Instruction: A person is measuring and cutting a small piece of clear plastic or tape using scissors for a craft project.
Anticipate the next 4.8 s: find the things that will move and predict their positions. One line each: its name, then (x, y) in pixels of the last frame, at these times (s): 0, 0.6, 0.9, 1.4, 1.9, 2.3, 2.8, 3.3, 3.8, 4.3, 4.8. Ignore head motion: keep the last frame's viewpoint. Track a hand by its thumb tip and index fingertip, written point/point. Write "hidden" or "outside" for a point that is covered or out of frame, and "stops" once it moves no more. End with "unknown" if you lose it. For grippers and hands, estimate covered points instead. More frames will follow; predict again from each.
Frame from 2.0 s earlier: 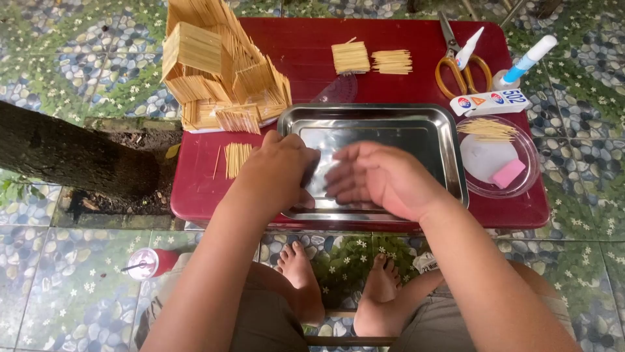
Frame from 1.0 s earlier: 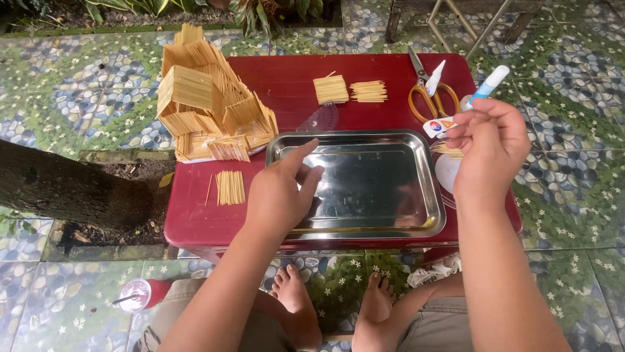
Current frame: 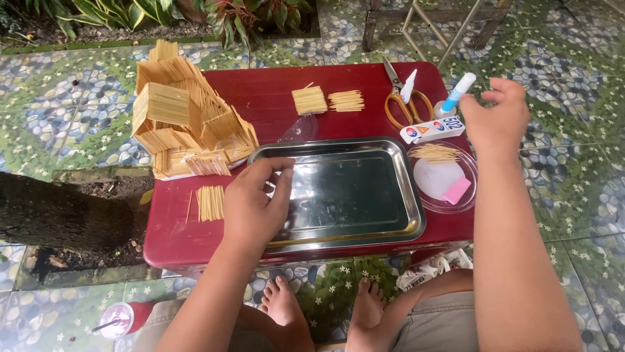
white and blue glue stick: (457, 93) (437, 84) (359, 113) stops
small roll of clear tape: (444, 110) (444, 110) (444, 110) (444, 110) (444, 109) (457, 98) (333, 187) (327, 189) stops
left hand: (287, 174)/(288, 166) (286, 173)/(287, 165) (283, 172)/(289, 165) (279, 171)/(286, 164) (282, 172)/(286, 165) (283, 172)/(287, 165) (331, 194)/(328, 182) (328, 200)/(325, 187) (322, 195)/(321, 180) (321, 197)/(319, 182) (318, 194)/(316, 179)
right hand: (470, 99)/(495, 85) (432, 84)/(439, 73) (353, 115)/(361, 105) (418, 112)/(424, 94) (441, 118)/(450, 99) (450, 104)/(463, 86) (331, 201)/(336, 165) (341, 196)/(334, 171) (334, 198)/(330, 182) (330, 197)/(331, 171) (333, 198)/(334, 176)

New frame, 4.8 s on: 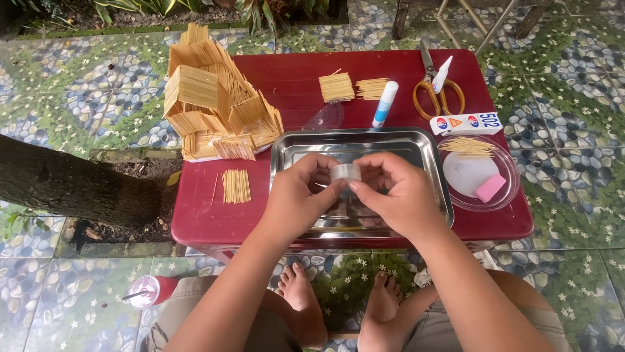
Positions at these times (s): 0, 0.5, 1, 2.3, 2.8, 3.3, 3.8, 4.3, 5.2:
left hand: (338, 184)/(337, 169) (343, 184)/(340, 171) (346, 181)/(342, 167) (340, 168)/(338, 168) (341, 166)/(340, 159) (344, 171)/(341, 166) (342, 170)/(347, 168) (339, 171)/(341, 171) (343, 175)/(345, 169)
right hand: (354, 188)/(356, 166) (354, 186)/(355, 167) (356, 180)/(354, 153) (351, 182)/(351, 157) (347, 186)/(349, 156) (343, 187)/(354, 151) (341, 189)/(353, 151) (347, 183)/(356, 153) (346, 190)/(352, 155)

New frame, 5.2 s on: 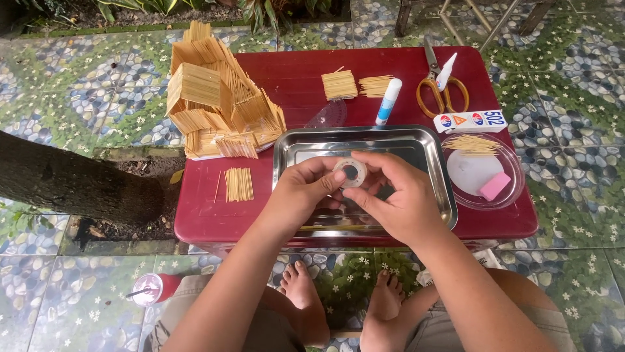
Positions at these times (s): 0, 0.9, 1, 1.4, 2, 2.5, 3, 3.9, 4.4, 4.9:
left hand: (344, 173)/(347, 167) (341, 175)/(344, 162) (341, 176)/(344, 163) (341, 174)/(344, 159) (341, 177)/(346, 165) (339, 177)/(343, 178) (337, 176)/(344, 168) (346, 179)/(338, 164) (342, 198)/(357, 182) (342, 182)/(337, 163)
right hand: (348, 188)/(353, 152) (341, 199)/(360, 178) (342, 197)/(358, 185) (343, 196)/(360, 176) (343, 196)/(359, 174) (340, 193)/(351, 193) (341, 198)/(356, 178) (357, 176)/(358, 160) (344, 190)/(356, 160) (341, 203)/(358, 165)

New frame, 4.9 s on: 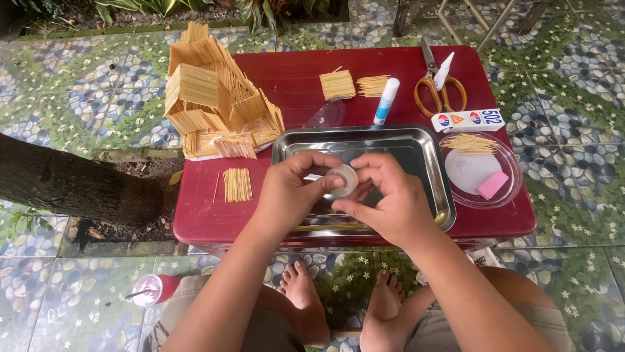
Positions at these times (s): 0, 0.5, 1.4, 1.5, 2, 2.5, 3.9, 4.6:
right hand: (339, 203)/(356, 165) (339, 199)/(359, 175) (338, 197)/(357, 174) (338, 197)/(357, 174) (342, 190)/(350, 165) (339, 190)/(347, 163) (338, 196)/(354, 176) (337, 199)/(353, 189)

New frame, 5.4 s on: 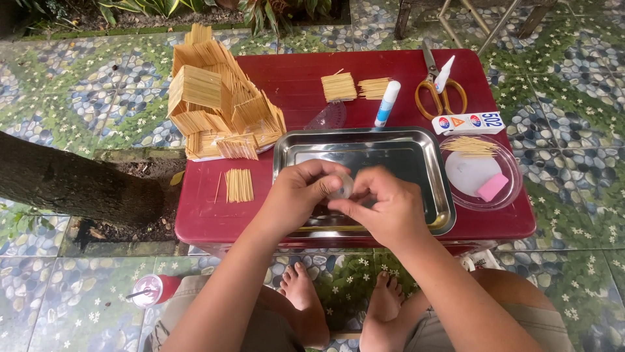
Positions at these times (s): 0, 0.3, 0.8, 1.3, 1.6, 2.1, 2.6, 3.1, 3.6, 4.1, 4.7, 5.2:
right hand: (335, 201)/(354, 190) (335, 200)/(355, 179) (332, 200)/(351, 198) (335, 199)/(353, 184) (332, 198)/(352, 184) (332, 200)/(348, 187) (331, 205)/(351, 181) (330, 202)/(348, 202) (333, 202)/(352, 187) stops

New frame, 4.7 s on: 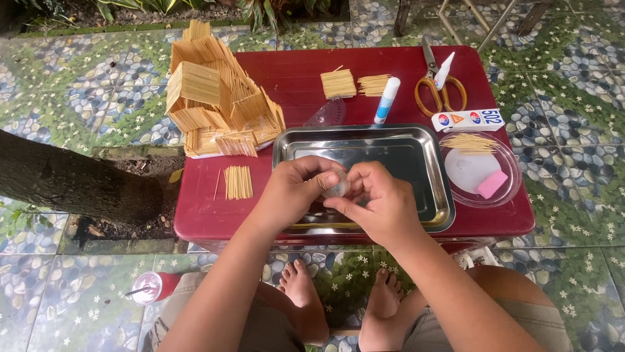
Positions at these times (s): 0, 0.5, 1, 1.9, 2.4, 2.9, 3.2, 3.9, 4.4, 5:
small roll of clear tape: (335, 184) (334, 184) (333, 183) (335, 183) (335, 183) (336, 184) (333, 184) (331, 188) (331, 195) (332, 201)
left hand: (338, 175)/(339, 169) (338, 174)/(339, 171) (337, 173)/(339, 168) (339, 174)/(340, 169) (338, 174)/(339, 168) (340, 175)/(341, 170) (335, 174)/(338, 172) (332, 171)/(338, 171) (336, 178)/(338, 179) (337, 186)/(336, 192)
right hand: (329, 201)/(350, 180) (329, 200)/(349, 181) (329, 199)/(353, 189) (328, 200)/(350, 178) (331, 200)/(353, 175) (329, 201)/(350, 180) (329, 201)/(348, 193) (352, 184)/(350, 179) (348, 189)/(348, 193) (346, 195)/(349, 200)

